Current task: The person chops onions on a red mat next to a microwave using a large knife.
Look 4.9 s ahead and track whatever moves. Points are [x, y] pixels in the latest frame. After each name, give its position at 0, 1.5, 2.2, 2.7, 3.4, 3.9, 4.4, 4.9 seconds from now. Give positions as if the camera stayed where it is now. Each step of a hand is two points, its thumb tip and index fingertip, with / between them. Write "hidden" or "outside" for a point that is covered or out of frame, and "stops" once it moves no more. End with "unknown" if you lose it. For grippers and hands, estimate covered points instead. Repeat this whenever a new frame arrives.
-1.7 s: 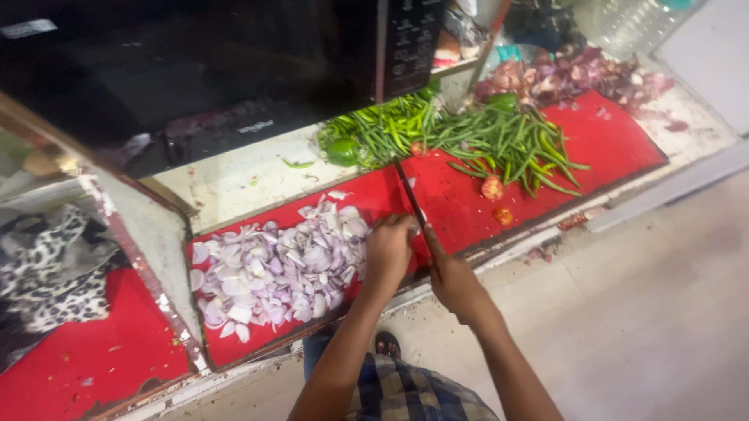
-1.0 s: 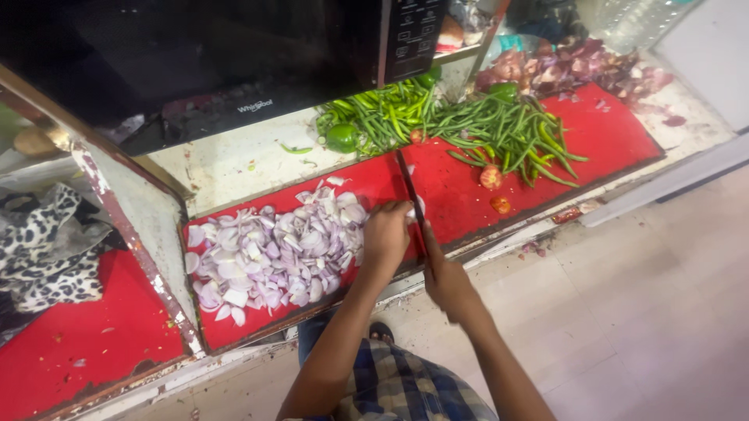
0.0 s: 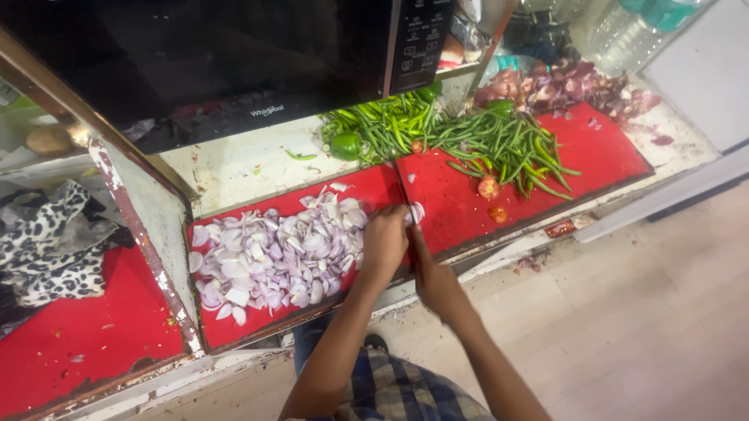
large kitchen knife: [411, 214] [323, 225] [428, 198] [411, 193] [418, 226] [412, 199] [417, 223] [406, 197]
peeled red onion piece: [408, 216] [309, 244] [423, 210] [412, 213] stops
left hand: [401, 223]/[407, 214] [315, 249]/[312, 248] [414, 217]/[426, 205] [404, 217]/[410, 205] [399, 221]/[406, 213] [405, 220]/[410, 214] [398, 217]/[406, 210] [405, 213]/[405, 215]
right hand: [421, 268]/[422, 225] [340, 294]/[335, 245] [433, 244]/[435, 204] [427, 238]/[422, 202] [423, 288]/[427, 244] [425, 239]/[424, 202] [426, 285]/[429, 242] [421, 245]/[417, 205]

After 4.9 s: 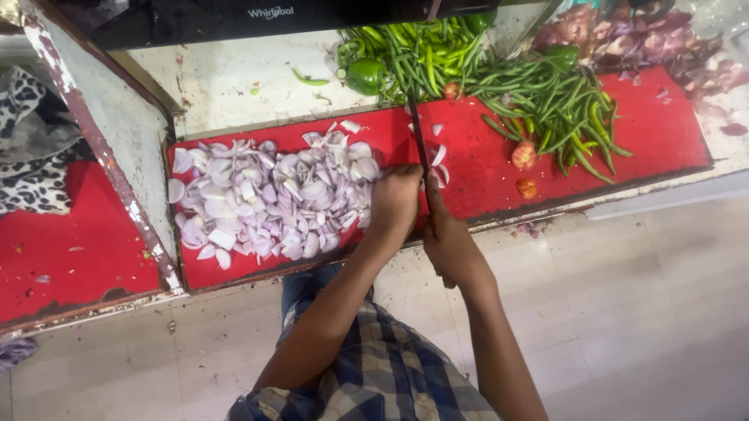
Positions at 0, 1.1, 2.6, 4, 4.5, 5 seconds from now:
large kitchen knife: [423, 161] [415, 165] [420, 182] [429, 191] [424, 183] [420, 181]
left hand: [418, 178]/[417, 180] [411, 179]/[412, 178] [403, 194]/[407, 179] [406, 190]/[414, 175] [407, 183]/[413, 170] [404, 180]/[411, 172]
right hand: [430, 224]/[434, 173] [428, 227]/[428, 173] [421, 254]/[433, 203] [437, 254]/[440, 204] [438, 249]/[439, 202] [439, 246]/[438, 200]

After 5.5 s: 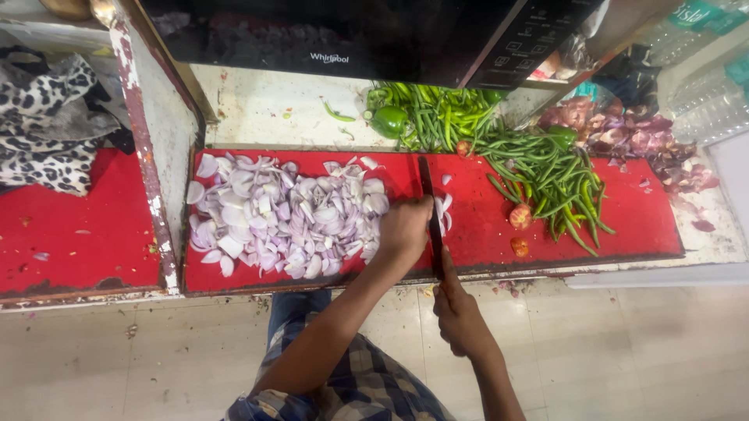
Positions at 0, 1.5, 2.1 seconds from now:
large kitchen knife: [435, 226] [391, 218] [385, 226]
left hand: [421, 225]/[426, 215] [284, 241]/[280, 231] [284, 240]/[263, 222]
right hand: [435, 294]/[449, 250] [399, 300]/[403, 249] [387, 304]/[394, 250]

